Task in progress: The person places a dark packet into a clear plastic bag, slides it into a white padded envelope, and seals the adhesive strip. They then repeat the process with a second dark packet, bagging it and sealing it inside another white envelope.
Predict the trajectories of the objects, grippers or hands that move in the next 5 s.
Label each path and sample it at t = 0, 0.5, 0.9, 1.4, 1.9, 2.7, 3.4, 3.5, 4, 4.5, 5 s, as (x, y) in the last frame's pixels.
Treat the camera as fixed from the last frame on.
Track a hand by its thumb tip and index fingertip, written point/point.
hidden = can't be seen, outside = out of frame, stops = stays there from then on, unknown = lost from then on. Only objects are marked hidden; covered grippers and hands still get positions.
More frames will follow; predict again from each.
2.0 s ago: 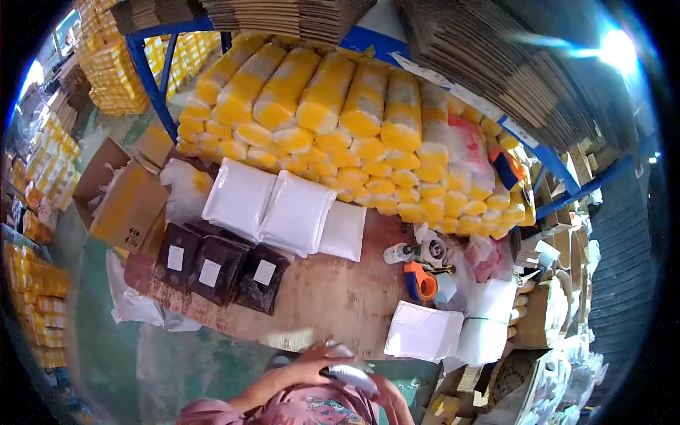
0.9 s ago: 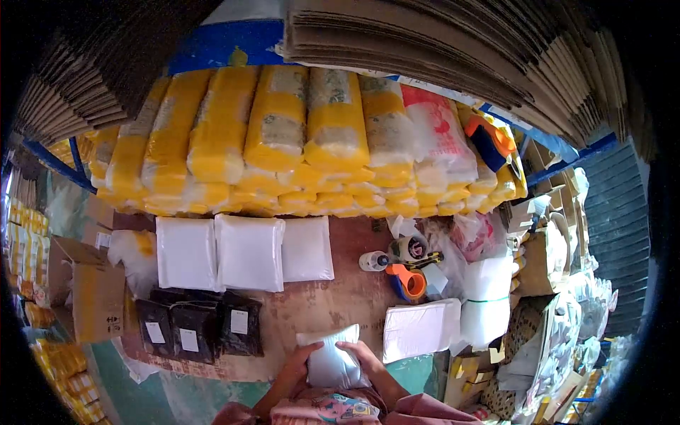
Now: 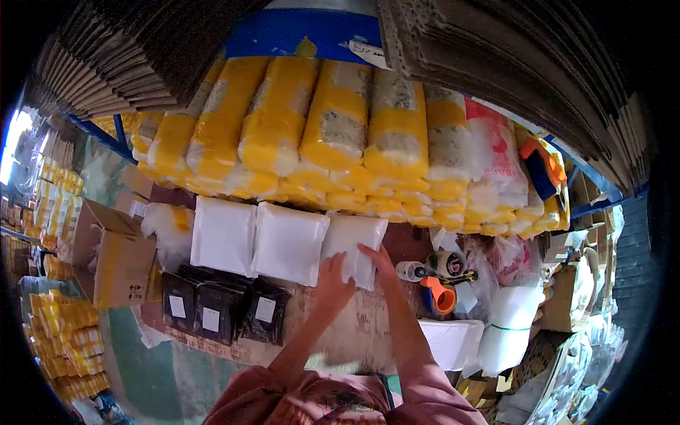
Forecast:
stack of empty white envelopes: (450, 343) (450, 343) (450, 343) (450, 343) (450, 343) (434, 344) (393, 359) (404, 357) (447, 342) (439, 346) (439, 346)
left hand: (351, 280)/(343, 253) (346, 341)/(346, 331) (268, 365)/(268, 362) (276, 337)/(277, 338) (277, 378)/(279, 380) (371, 371)/(368, 368) (394, 368)/(393, 358) (404, 367)/(401, 357) (413, 357)/(406, 345) (301, 414)/(303, 412) (303, 408)/(305, 405)
right hand: (362, 247)/(361, 239) (347, 245)/(359, 238) (357, 309)/(365, 300) (411, 410)/(408, 409) (479, 338)/(479, 335) (467, 352)/(474, 350) (439, 395)/(448, 383) (436, 387)/(439, 379) (465, 371)/(476, 368) (515, 226)/(512, 226) (504, 167)/(504, 168)

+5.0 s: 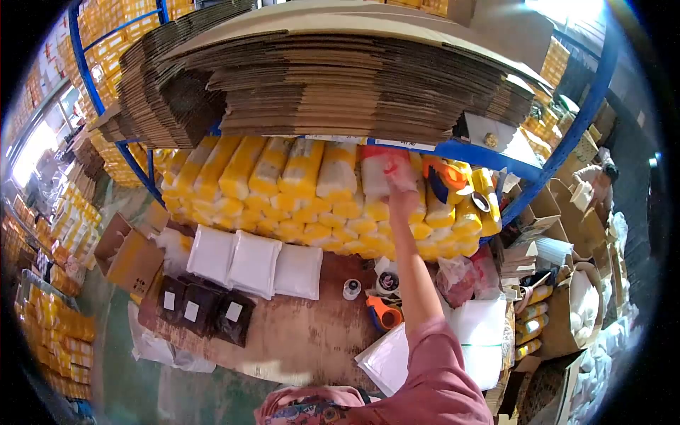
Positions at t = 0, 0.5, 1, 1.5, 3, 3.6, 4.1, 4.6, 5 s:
bundle of red-striped zip bags: (387, 172) (394, 172) (397, 230) (376, 361) (459, 396) (420, 287) (389, 187) stops
clear wrapper with red print: (387, 171) (394, 173) (400, 231) (374, 360) (443, 301) (430, 296) stops
left hand: (253, 405)/(256, 405) (244, 385)/(247, 385) (264, 343)/(267, 337) (361, 331)/(364, 339) (442, 281)/(442, 275) (315, 370)/(318, 369) (290, 375)/(294, 372) (290, 362)/(294, 360) (296, 357)/(300, 355)
right hand: (393, 183)/(395, 185) (406, 168)/(410, 169) (424, 255)/(431, 243) (398, 371)/(398, 361) (455, 409)/(457, 403) (428, 310)/(433, 300) (393, 202)/(410, 202) (395, 213)/(400, 216) (394, 204)/(399, 201)

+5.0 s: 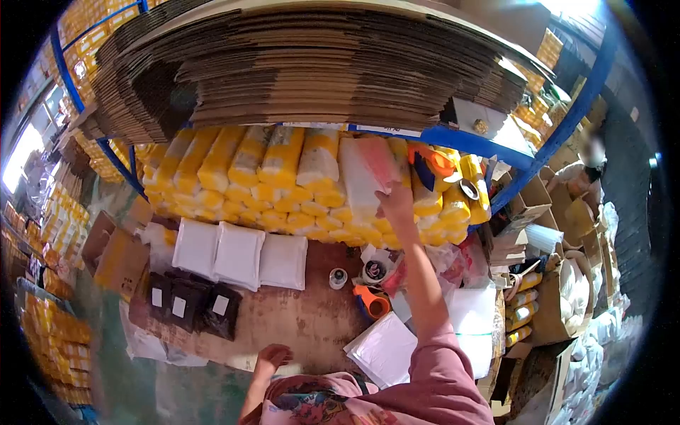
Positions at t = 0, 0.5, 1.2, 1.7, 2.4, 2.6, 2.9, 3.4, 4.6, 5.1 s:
clear plastic bag: (369, 178) (338, 268) (333, 350) (289, 374) (252, 370) (250, 370) (251, 367) (226, 365) (238, 370) (278, 375)
left hand: (284, 351)/(287, 349) (313, 335)/(317, 331) (322, 368)/(320, 365) (290, 376)/(290, 371) (249, 367)/(251, 366) (247, 371)/(250, 372) (251, 370)/(253, 368) (206, 353)/(208, 348) (217, 364)/(220, 360) (239, 374)/(242, 371)
right hand: (378, 193)/(384, 189) (342, 308)/(337, 301) (325, 372)/(324, 363) (294, 370)/(291, 372) (253, 360)/(257, 364) (249, 364)/(253, 368) (250, 367)/(254, 372) (239, 380)/(244, 381) (254, 376)/(258, 374) (286, 398)/(286, 389)

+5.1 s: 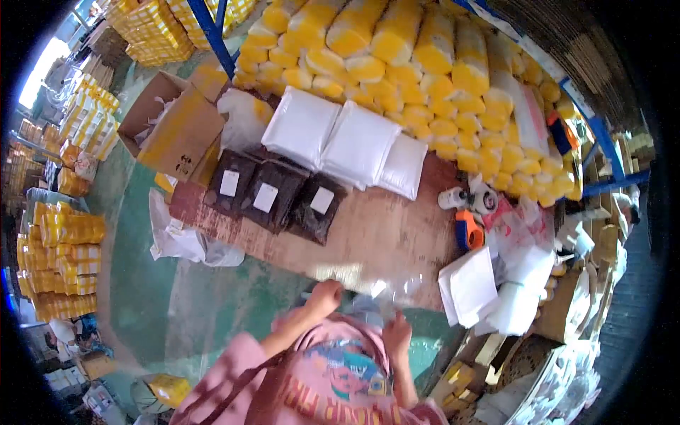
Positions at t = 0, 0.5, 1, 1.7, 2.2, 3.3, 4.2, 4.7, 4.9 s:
clear plastic bag: (388, 294) (387, 320) (392, 322) (397, 314) (452, 255) (433, 261) (433, 245) (403, 256) (395, 261)
dark packet with white label: (319, 207) (319, 207) (317, 206) (344, 200) (391, 313) (383, 295) (395, 302) (375, 301) (372, 295)
left hand: (339, 291)/(342, 287) (311, 211)/(300, 226) (320, 201)/(287, 218) (337, 210)/(335, 211) (356, 312)/(376, 297) (366, 308)/(377, 292) (372, 327)/(376, 299) (378, 298)/(378, 281) (373, 309)/(375, 292)
right hand: (392, 323)/(394, 312) (388, 345)/(389, 348) (387, 348)/(387, 352) (405, 336)/(402, 334) (452, 288)/(461, 271) (405, 317)/(417, 286) (404, 310)/(409, 288) (381, 320)/(384, 299) (377, 324)/(379, 308)

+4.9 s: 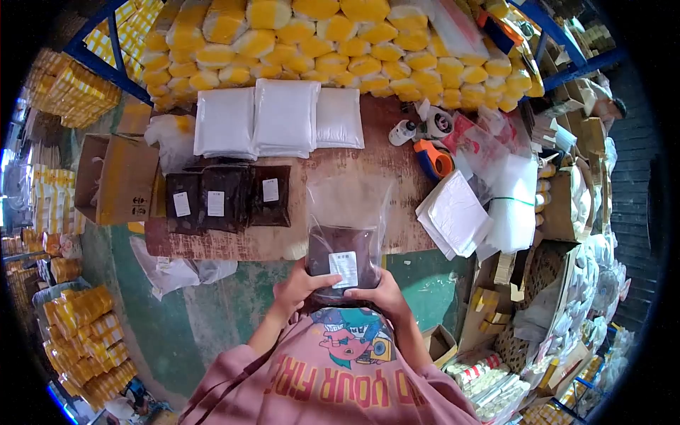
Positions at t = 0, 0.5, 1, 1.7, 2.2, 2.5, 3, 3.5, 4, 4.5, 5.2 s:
clear plastic bag: (346, 221) (349, 245) (350, 251) (350, 258) (352, 261) (343, 267) (341, 275) (339, 281) (331, 337) (337, 323) (302, 347)
dark packet with white label: (341, 261) (347, 246) (349, 246) (347, 250) (346, 261) (335, 254) (320, 244) (307, 236) (326, 233) (323, 232) (287, 315)
left hand: (339, 278)/(337, 260) (334, 283)/(347, 264) (340, 268)/(341, 252) (334, 273)/(334, 257) (338, 270)/(324, 256) (336, 271)/(332, 264) (340, 272)/(337, 273) (350, 304)/(350, 306) (344, 339)/(347, 342) (344, 334)/(346, 339) (303, 369)/(302, 372)
right hand: (350, 292)/(349, 274) (359, 270)/(354, 273) (369, 267)/(364, 259) (376, 273)/(375, 254) (372, 272)/(378, 261) (354, 272)/(357, 262) (343, 260)/(343, 253) (350, 255)/(342, 249) (341, 239)/(330, 221) (334, 236)/(325, 225) (314, 323)/(290, 308)

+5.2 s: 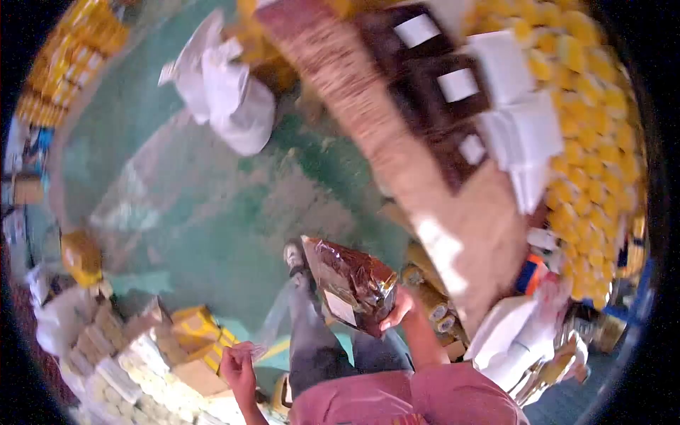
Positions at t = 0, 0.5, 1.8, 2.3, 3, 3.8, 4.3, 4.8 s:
clear plastic bag: (271, 324) (376, 355) (527, 206) (527, 206) (573, 271) (593, 312) (607, 307) (614, 307)
dark packet with white label: (352, 285) (487, 382) (537, 305) (501, 297) (509, 323) (514, 331) (535, 317) (542, 319)
left hand: (247, 354)/(243, 359) (498, 344)/(491, 333) (562, 287)/(553, 274) (481, 186)/(486, 185) (556, 265)/(562, 263) (570, 328)/(581, 325) (576, 339)/(583, 338) (601, 336)/(603, 308)
right hand: (379, 331)/(351, 276) (512, 414)/(517, 371) (536, 334)/(525, 315) (508, 325)/(495, 313) (527, 343)/(512, 329) (526, 359)/(520, 340) (537, 354)/(536, 338) (549, 357)/(546, 334)

